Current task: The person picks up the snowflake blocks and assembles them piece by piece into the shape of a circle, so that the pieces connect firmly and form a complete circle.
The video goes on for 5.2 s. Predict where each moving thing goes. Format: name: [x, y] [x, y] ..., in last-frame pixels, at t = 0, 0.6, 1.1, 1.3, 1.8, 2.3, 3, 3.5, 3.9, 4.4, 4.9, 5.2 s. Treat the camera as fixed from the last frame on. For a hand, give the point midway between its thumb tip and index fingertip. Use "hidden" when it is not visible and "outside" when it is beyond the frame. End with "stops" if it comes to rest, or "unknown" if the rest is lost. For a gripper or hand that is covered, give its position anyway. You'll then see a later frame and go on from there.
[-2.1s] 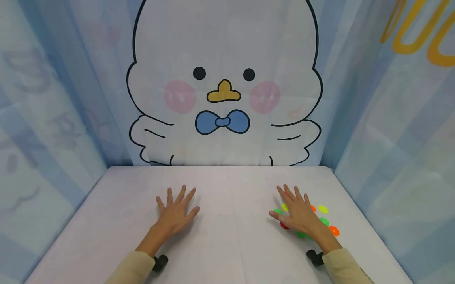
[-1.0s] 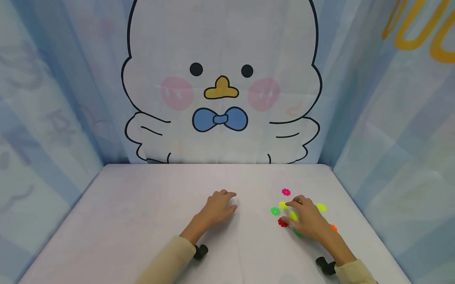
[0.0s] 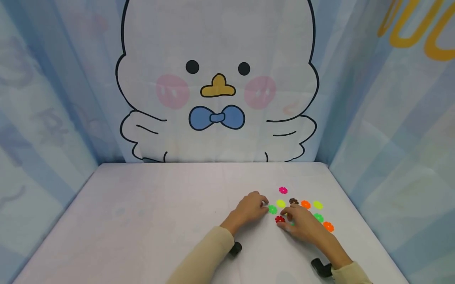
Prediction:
green snowflake block: [272, 209] [272, 208] [268, 209] [267, 209] [263, 209] [254, 208] [224, 207] [220, 206] [220, 206] [220, 206] [222, 208] [222, 210]
red snowflake block: [280, 219] [280, 219] [279, 220] [280, 220] [280, 220] [280, 220] [265, 217] [241, 207] [230, 206] [228, 208] [229, 211] [229, 212]
left hand: [268, 205] [274, 207] [270, 209] [268, 209] [264, 209] [255, 209] [226, 207] [221, 208] [222, 206] [222, 207] stops
right hand: [280, 220] [279, 222] [280, 221] [281, 221] [281, 221] [281, 222] [266, 213] [244, 206] [234, 205] [231, 208] stops

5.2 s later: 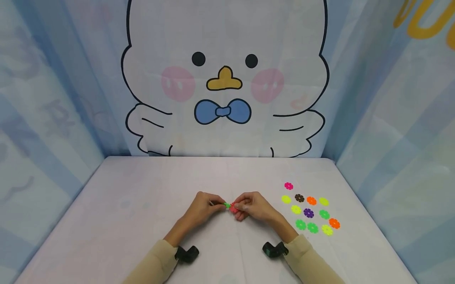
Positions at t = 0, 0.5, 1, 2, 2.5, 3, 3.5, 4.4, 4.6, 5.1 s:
right hand: [235, 205] [235, 206] [236, 205] [238, 203] [237, 203] [262, 192] [290, 195] [289, 200] stops

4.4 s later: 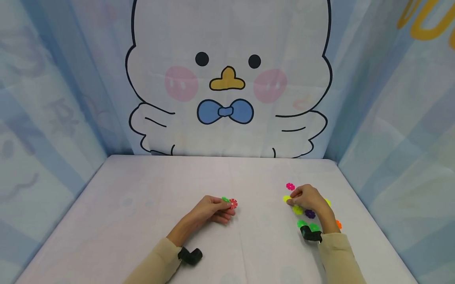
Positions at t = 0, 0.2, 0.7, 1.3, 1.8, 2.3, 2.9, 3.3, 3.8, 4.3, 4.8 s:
yellow snowflake block: [287, 199] [287, 199] [287, 199] [276, 197] [251, 200] [242, 202] [239, 203] stops
right hand: [291, 200] [290, 200] [290, 200] [278, 196] [255, 199] [245, 200] [243, 202] [242, 202] [240, 204] [240, 205] [247, 200]

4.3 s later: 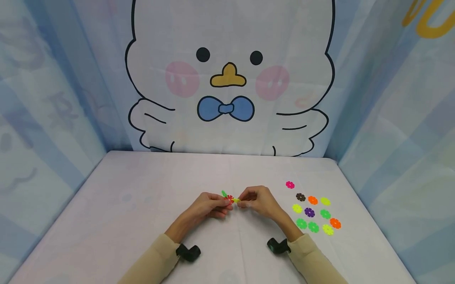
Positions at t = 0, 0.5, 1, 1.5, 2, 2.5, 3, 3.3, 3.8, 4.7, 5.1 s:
pink snowflake block: [290, 185] [290, 185] [290, 185] [290, 184] [289, 185] [290, 188] [281, 188] [266, 193] [247, 200] [241, 201] [240, 202]
right hand: [239, 203] [247, 199] [280, 185] [289, 186] [289, 185] [292, 188] [283, 186] [268, 190] [251, 198] [245, 199] [244, 200]

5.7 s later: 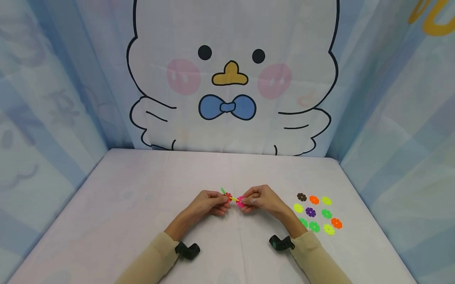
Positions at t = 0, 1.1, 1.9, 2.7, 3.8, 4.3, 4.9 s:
green snowflake block: [223, 191] [228, 183] [227, 183] [217, 183] stops
red snowflake block: [227, 197] [226, 191] [225, 191] [216, 190] stops
yellow snowflake block: [234, 200] [230, 197] [229, 197] [220, 197] [221, 196] stops
pink snowflake block: [240, 202] [234, 204] [233, 204] [224, 203] [225, 202] stops
brown snowflake block: [301, 197] [301, 197] [301, 197] [301, 197] [295, 194] [265, 196] [239, 204]
right hand: [243, 199] [239, 203] [246, 199] [301, 193] [295, 194] [267, 196] [242, 205]

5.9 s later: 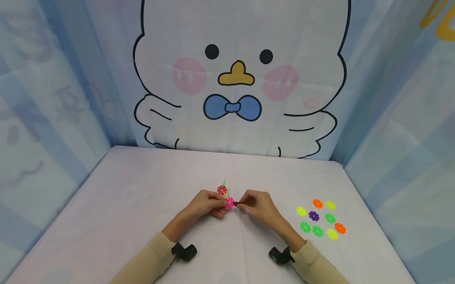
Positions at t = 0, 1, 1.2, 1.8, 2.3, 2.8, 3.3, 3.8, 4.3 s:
yellow snowflake block: [301, 211] [301, 211] [301, 211] [301, 211] [301, 211] [301, 211] [301, 211] [301, 210] [290, 206]
right hand: [239, 205] [238, 206] [237, 206] [236, 207] [239, 202] [281, 200] [302, 212] [303, 211] [291, 204]

